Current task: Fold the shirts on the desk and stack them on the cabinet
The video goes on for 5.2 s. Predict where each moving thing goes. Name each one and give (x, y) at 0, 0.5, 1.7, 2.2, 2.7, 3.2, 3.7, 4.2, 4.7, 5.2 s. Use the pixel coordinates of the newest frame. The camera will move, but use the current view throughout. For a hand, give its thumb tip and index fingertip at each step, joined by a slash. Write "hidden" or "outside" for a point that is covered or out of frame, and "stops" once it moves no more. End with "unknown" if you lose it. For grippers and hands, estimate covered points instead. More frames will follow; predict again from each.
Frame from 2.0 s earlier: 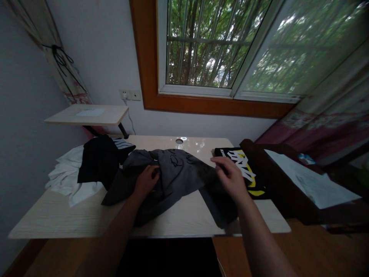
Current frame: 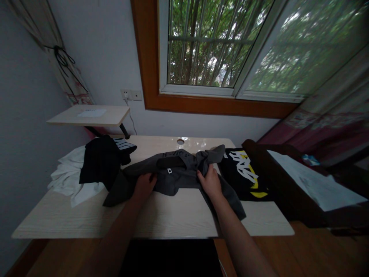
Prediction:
gray T-shirt with black lettering: (176, 173) (176, 173) (175, 173) (175, 173) (175, 173) (176, 172) (176, 173) (174, 178) (177, 180) (176, 183)
black shirt with pale striped print: (103, 160) (103, 160) (102, 156) (103, 157) (81, 161) (79, 161) (82, 162) stops
left hand: (155, 174)/(157, 174) (156, 176)/(157, 176) (121, 161)/(120, 147) (97, 150)/(101, 140) (78, 153)/(81, 147) (118, 158)/(121, 152) (148, 172)/(152, 165) (153, 181)/(158, 180) (173, 191)/(176, 189) (160, 166)/(169, 156)
right hand: (199, 171)/(206, 165) (199, 173)/(204, 167) (200, 172)/(206, 166) (200, 172)/(206, 167) (200, 172)/(206, 166) (200, 172)/(206, 166) (200, 172)/(206, 167) (194, 165)/(197, 158) (186, 159)/(185, 152) (184, 195)/(186, 181)

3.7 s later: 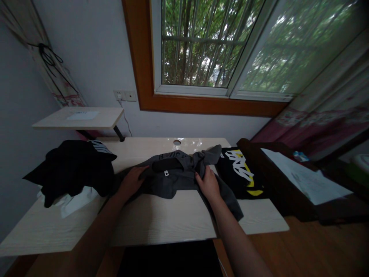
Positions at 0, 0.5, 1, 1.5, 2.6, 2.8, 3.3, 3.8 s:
gray T-shirt with black lettering: (173, 175) (171, 180) (175, 182) (174, 185) (168, 183) (165, 185) (167, 190) (166, 197)
left hand: (145, 176)/(149, 168) (150, 185)/(155, 183) (171, 194)/(174, 192) (157, 169)/(166, 158) (159, 195)/(167, 191) (141, 185)/(154, 173) (148, 191)/(155, 177) (151, 196)/(157, 186)
right hand: (198, 173)/(203, 167) (192, 166)/(194, 159) (183, 161)/(182, 153) (183, 197)/(184, 183) (192, 167)/(189, 160) (196, 176)/(192, 168) (201, 181)/(197, 179) (211, 175)/(208, 171)

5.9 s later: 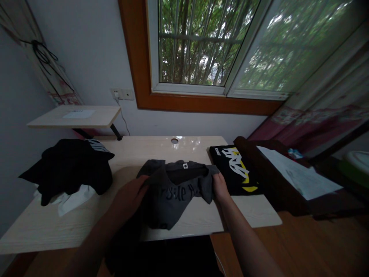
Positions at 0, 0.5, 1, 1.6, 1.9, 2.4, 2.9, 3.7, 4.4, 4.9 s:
gray T-shirt with black lettering: (170, 194) (171, 196) (167, 184) (164, 171) (163, 171) (163, 169) (165, 163) (167, 161) (161, 183) (165, 197)
left hand: (147, 186)/(151, 183) (138, 176)/(144, 173) (135, 164)/(136, 149) (132, 148)/(136, 143) (133, 178)/(132, 182) (133, 192)/(136, 177) (145, 189)/(147, 173) (150, 176)/(152, 170) (125, 176)/(127, 184) (146, 180)/(149, 171)

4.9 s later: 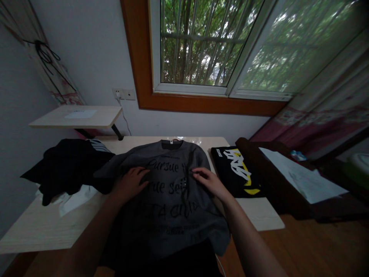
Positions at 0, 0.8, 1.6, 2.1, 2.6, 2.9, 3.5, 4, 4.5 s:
left hand: (147, 181)/(150, 172) (123, 199)/(127, 199) (132, 164)/(134, 159) (132, 163)/(133, 157) (135, 160)/(137, 155) (135, 155)/(136, 153) (135, 151)/(136, 151) (155, 160)/(158, 155) (156, 160)/(159, 153)
right hand: (195, 175)/(192, 172) (197, 197)/(192, 198) (200, 174)/(202, 176) (215, 163)/(218, 165) (221, 150)/(223, 148) (194, 153)/(194, 153) (172, 161)/(170, 156) (170, 162)/(167, 157) (169, 156)/(165, 151)

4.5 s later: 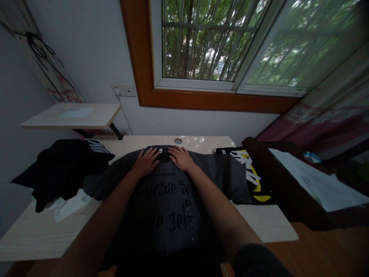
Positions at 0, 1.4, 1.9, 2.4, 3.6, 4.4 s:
left hand: (158, 162)/(160, 153) (142, 156)/(143, 149) (143, 156)/(143, 149) (144, 160)/(144, 153) (147, 165)/(146, 157) (148, 165)/(146, 157)
right hand: (171, 157)/(167, 151) (184, 155)/(183, 149) (185, 157)/(183, 150) (188, 169)/(187, 160) (245, 153)/(248, 151) (240, 156)/(241, 149)

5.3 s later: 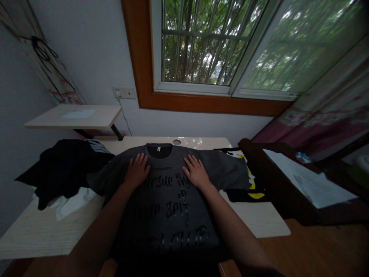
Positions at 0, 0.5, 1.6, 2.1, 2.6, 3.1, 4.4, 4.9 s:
left hand: (149, 166)/(148, 157) (138, 168)/(137, 160) (133, 172)/(138, 166) (100, 185)/(102, 175) (112, 189)/(116, 174) (106, 180)/(115, 169) (74, 178)/(55, 168) (90, 159)/(76, 145)
right hand: (184, 168)/(185, 159) (197, 167)/(199, 159) (200, 160)/(203, 154) stops

